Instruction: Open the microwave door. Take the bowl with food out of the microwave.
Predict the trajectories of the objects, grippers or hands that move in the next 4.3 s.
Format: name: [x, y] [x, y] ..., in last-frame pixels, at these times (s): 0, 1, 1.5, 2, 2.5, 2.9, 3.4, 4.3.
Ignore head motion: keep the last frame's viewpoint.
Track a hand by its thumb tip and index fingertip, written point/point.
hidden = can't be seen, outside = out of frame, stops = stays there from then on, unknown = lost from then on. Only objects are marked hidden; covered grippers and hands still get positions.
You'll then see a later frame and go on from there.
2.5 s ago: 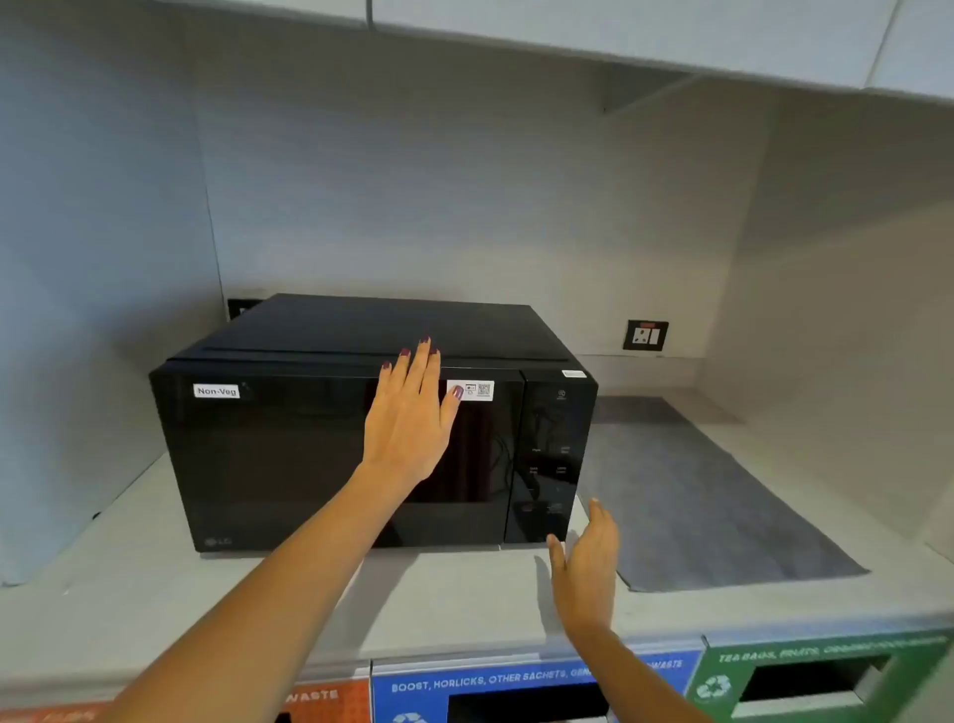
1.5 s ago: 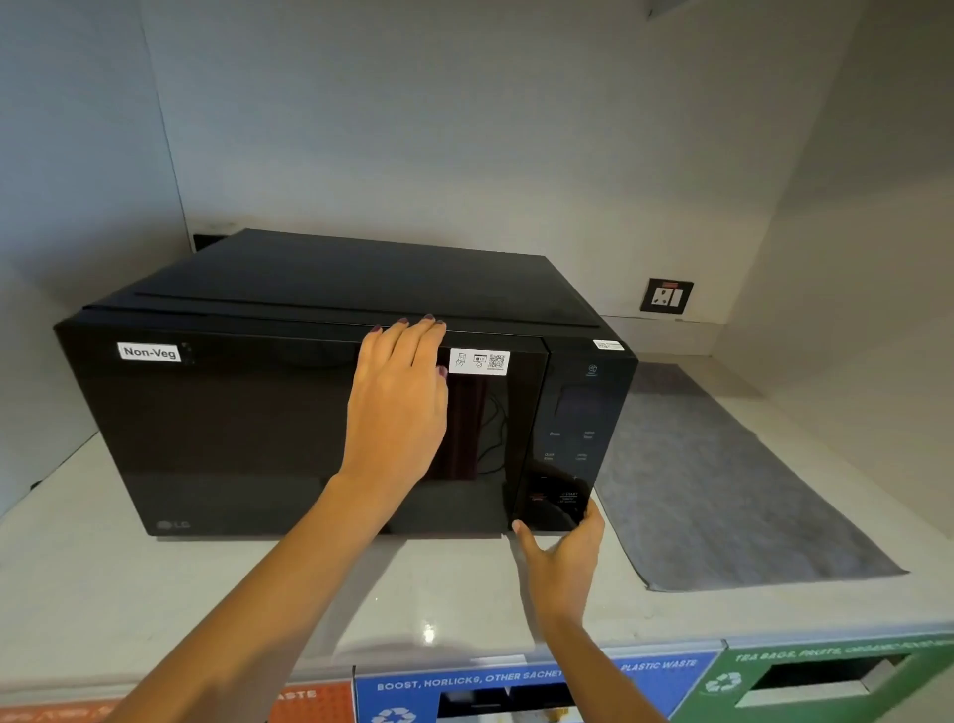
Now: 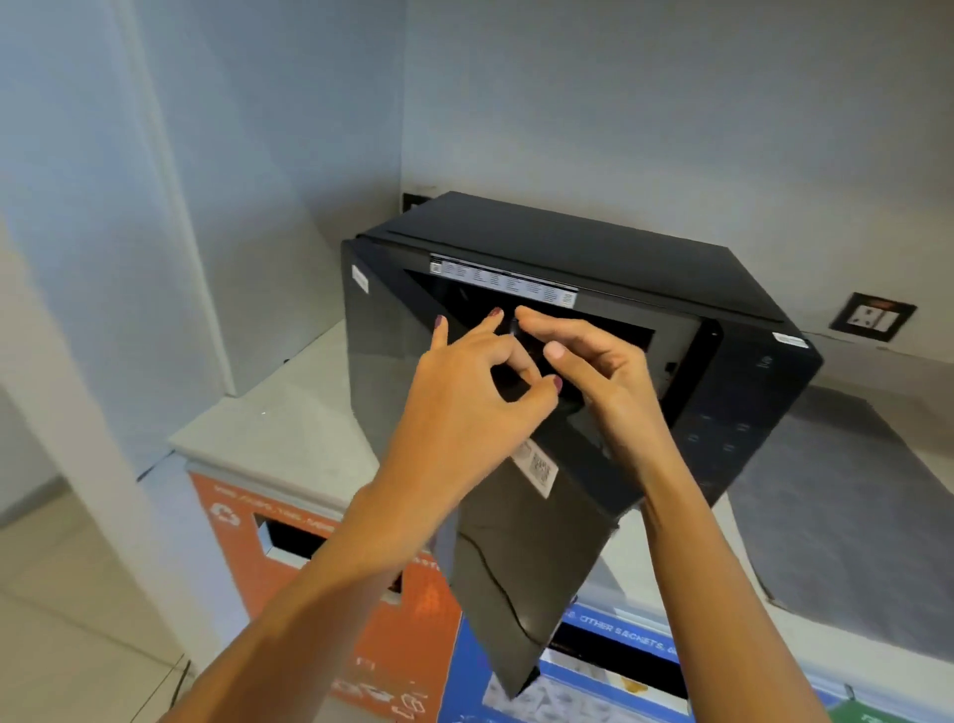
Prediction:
black microwave door: [462, 470] [244, 485] [200, 475] [184, 484] [281, 369] stops
left hand: [551, 377]/[540, 390] [231, 393]/[209, 283] [231, 388]/[138, 290] [238, 384]/[185, 295] [359, 442]/[346, 375] [440, 445]/[429, 390] [484, 385]/[468, 345] [505, 366]/[508, 324]
right hand: [546, 349]/[524, 324] [270, 354]/[250, 288] [241, 378]/[242, 287] [266, 382]/[284, 297] [445, 410]/[476, 360] [520, 437]/[550, 390] [544, 398]/[551, 370] [514, 364]/[538, 330]

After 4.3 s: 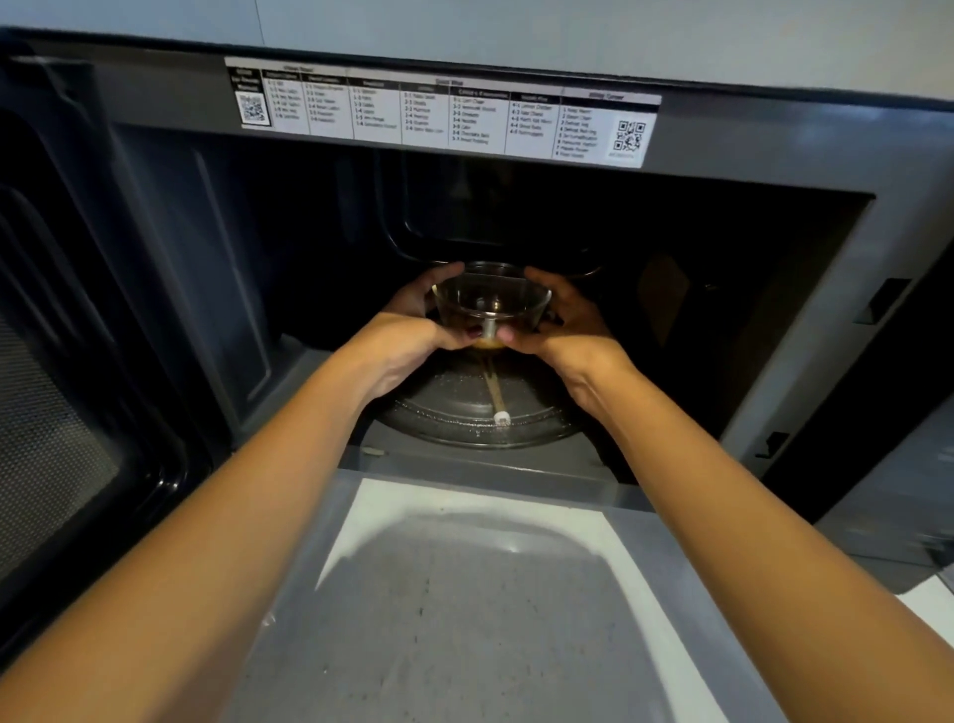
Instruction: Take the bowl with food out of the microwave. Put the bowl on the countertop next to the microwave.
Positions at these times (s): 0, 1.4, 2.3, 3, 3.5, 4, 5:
small glass bowl with yellow food: [490, 309] [611, 411] outside outside outside outside outside
left hand: [475, 346]/[468, 271] [600, 513]/[562, 348] outside outside outside outside outside
right hand: [489, 340]/[521, 276] [621, 514]/[663, 355] outside outside outside outside outside

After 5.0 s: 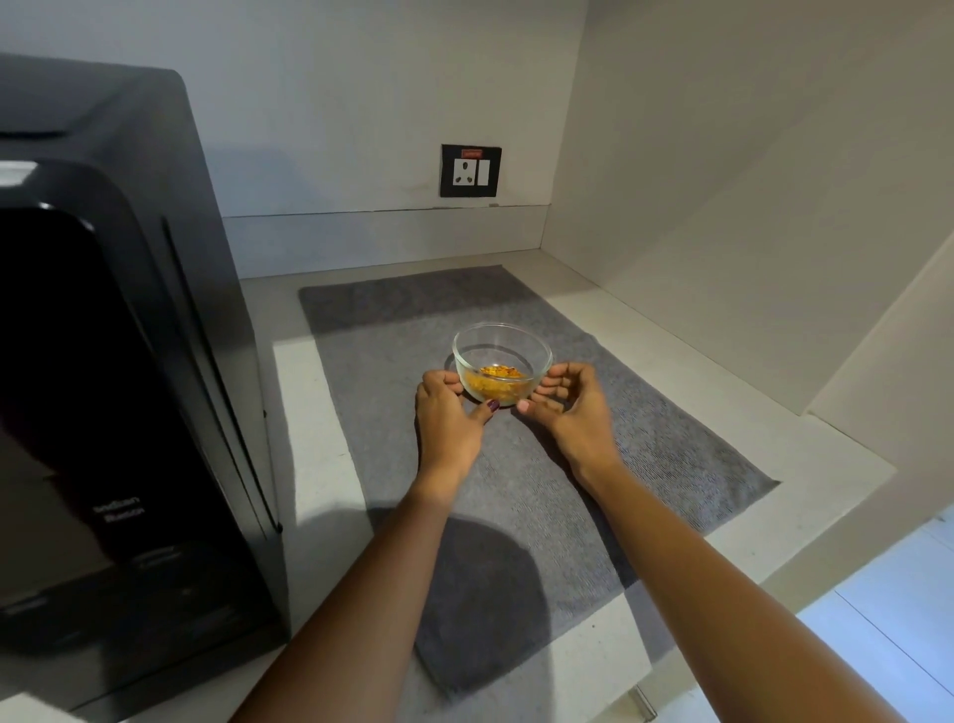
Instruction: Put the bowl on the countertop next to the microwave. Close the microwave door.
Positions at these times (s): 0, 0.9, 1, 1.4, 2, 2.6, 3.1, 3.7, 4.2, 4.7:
left hand: [496, 404]/[461, 380] [410, 481]/[421, 378] [332, 522]/[339, 384] unknown
right hand: [520, 411]/[549, 376] [490, 419]/[546, 311] [431, 443]/[495, 296] unknown

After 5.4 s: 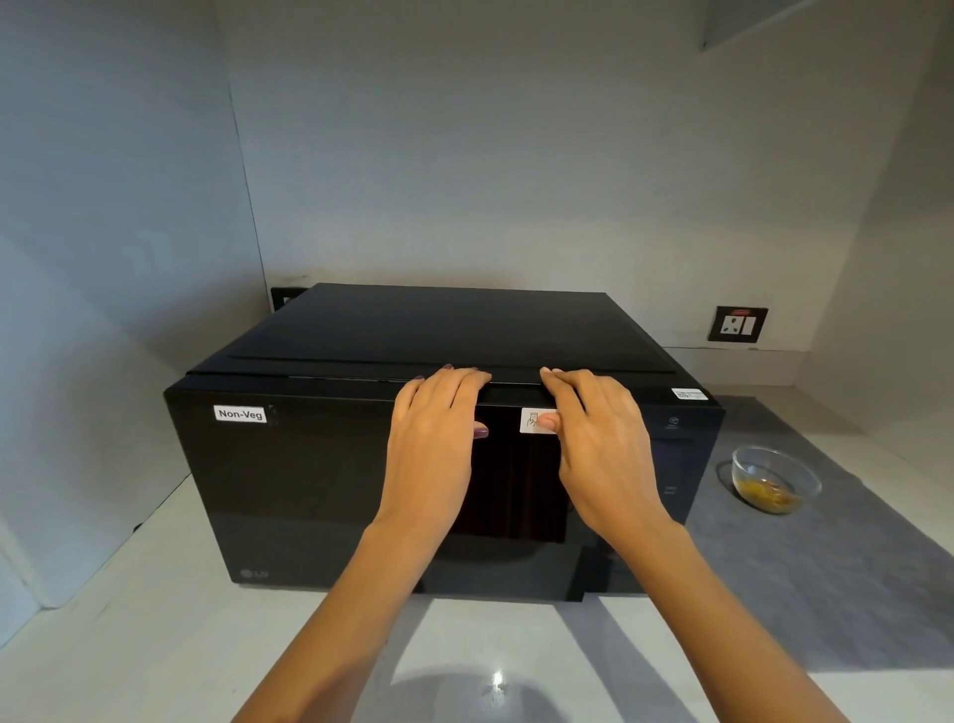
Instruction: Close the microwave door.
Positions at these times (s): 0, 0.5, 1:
right hand: [548, 435]/[555, 382] [546, 431]/[552, 377] [546, 409]/[556, 375]

